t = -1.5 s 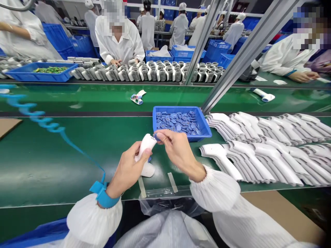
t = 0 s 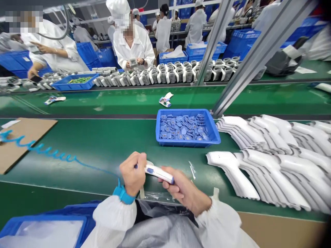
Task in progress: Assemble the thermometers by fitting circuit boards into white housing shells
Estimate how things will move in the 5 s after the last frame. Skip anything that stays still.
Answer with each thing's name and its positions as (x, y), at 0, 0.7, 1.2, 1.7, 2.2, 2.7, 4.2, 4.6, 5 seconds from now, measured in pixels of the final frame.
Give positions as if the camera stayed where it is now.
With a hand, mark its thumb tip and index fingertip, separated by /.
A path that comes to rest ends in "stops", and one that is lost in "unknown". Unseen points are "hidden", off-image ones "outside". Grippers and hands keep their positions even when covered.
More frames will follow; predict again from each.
white infrared thermometer: (154, 172) (125, 130) (171, 116) stops
thermometer body with circuit board: (166, 100) (166, 100) (169, 91) (143, 161) (159, 221) (154, 181) (157, 177) (151, 176) (146, 175)
white housing shell: (230, 165) (230, 165) (230, 165) (230, 165) (230, 165) (230, 165) (165, 180) (162, 175) (158, 171)
small blue plastic cap: (172, 180) (145, 122) hidden hidden hidden hidden hidden hidden hidden
left hand: (143, 153)/(146, 165) (129, 125)/(123, 133) (135, 107)/(133, 111) (152, 165)/(152, 162) (168, 215)/(169, 206) (158, 180)/(154, 177) (161, 185)/(162, 175) (163, 182)/(164, 181) (161, 179)/(163, 174)
right hand: (164, 166)/(160, 182) (171, 110)/(170, 112) (167, 99)/(173, 98) (161, 157)/(157, 155) (172, 205)/(169, 208) (189, 166)/(188, 170) (163, 185)/(162, 182) (149, 154)/(156, 171) (147, 156)/(155, 171)

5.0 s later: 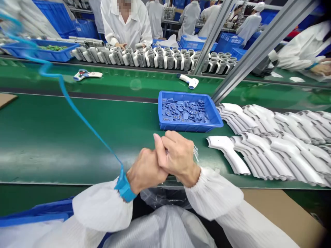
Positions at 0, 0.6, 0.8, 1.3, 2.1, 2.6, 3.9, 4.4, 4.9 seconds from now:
thermometer body with circuit board: (157, 151) (149, 150) (150, 148) (126, 137) (150, 126) (165, 137) (135, 123) (133, 63) (133, 63)
thermometer body with circuit board: (88, 74) (88, 74) (88, 74) (88, 74) (88, 74) (88, 74) (88, 74) (155, 69) (168, 49)
white housing shell: (158, 154) (153, 149) (155, 149) (133, 145) (149, 133) (161, 141) (129, 131) hidden hidden
small blue plastic cap: hidden hidden hidden hidden (161, 121) hidden (147, 125) hidden hidden
left hand: (165, 159)/(167, 154) (160, 153)/(158, 150) (159, 151)/(157, 148) (130, 144)/(127, 128) (155, 132)/(155, 123) (164, 142)/(164, 136) (124, 114)/(117, 125) (152, 76)/(148, 75) (158, 73)/(153, 74)
right hand: (154, 132)/(163, 149) (156, 119)/(159, 139) (151, 122)/(155, 138) (172, 108)/(168, 104) (164, 120)/(155, 117) (173, 137)/(167, 135) (178, 151)/(177, 137) unknown

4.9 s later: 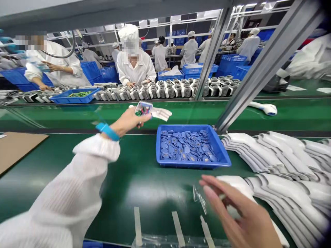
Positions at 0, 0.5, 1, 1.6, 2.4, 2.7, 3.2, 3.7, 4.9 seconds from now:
thermometer body with circuit board: (151, 111) (143, 212) (149, 214) (154, 222) (153, 209) (157, 215) (161, 215) (139, 221) (121, 196)
white housing shell: (239, 187) (239, 187) (239, 187) (239, 187) (166, 203) (167, 207) (165, 204) (155, 203) (140, 185)
left hand: (153, 117)/(150, 116) (159, 203)/(157, 198) (156, 195)/(155, 199) (162, 204)/(163, 201) (163, 205)/(166, 193) (164, 211)/(165, 190) (155, 208)/(154, 187) (161, 212)/(155, 208) (135, 194)/(135, 181)
right hand: (204, 189)/(200, 179) (163, 193)/(163, 200) (211, 200)/(211, 189) (198, 207)/(199, 196) (174, 213)/(176, 198) (164, 217)/(171, 204) (164, 220)/(163, 217) (154, 198)/(158, 198) (168, 143)/(169, 144)

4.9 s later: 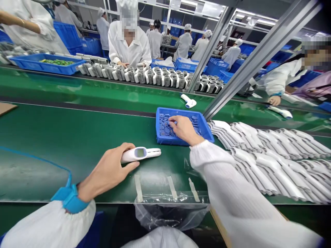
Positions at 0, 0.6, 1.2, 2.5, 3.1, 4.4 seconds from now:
thermometer body with circuit board: (140, 154) (144, 153) (158, 148) (166, 160) (157, 174) hidden
white housing shell: (141, 157) (145, 153) (162, 149) (170, 160) (161, 174) hidden
small blue plastic cap: hidden (174, 124) (175, 140) hidden (175, 187) hidden
left hand: (140, 162)/(138, 152) (148, 149)/(146, 152) (163, 152)/(161, 144) (163, 154)/(161, 158) (145, 149)/(146, 163) unknown
right hand: (168, 123)/(168, 125) (172, 124)/(169, 121) (177, 135)/(175, 138) (176, 160)/(173, 157) (164, 169)/(162, 185) (217, 176)/(213, 172)

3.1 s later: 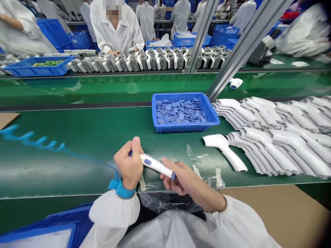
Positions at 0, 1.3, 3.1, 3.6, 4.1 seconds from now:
thermometer body with circuit board: (154, 165) hidden (193, 70) stops
right hand: (162, 159)/(161, 175) (221, 162)/(216, 157) unknown

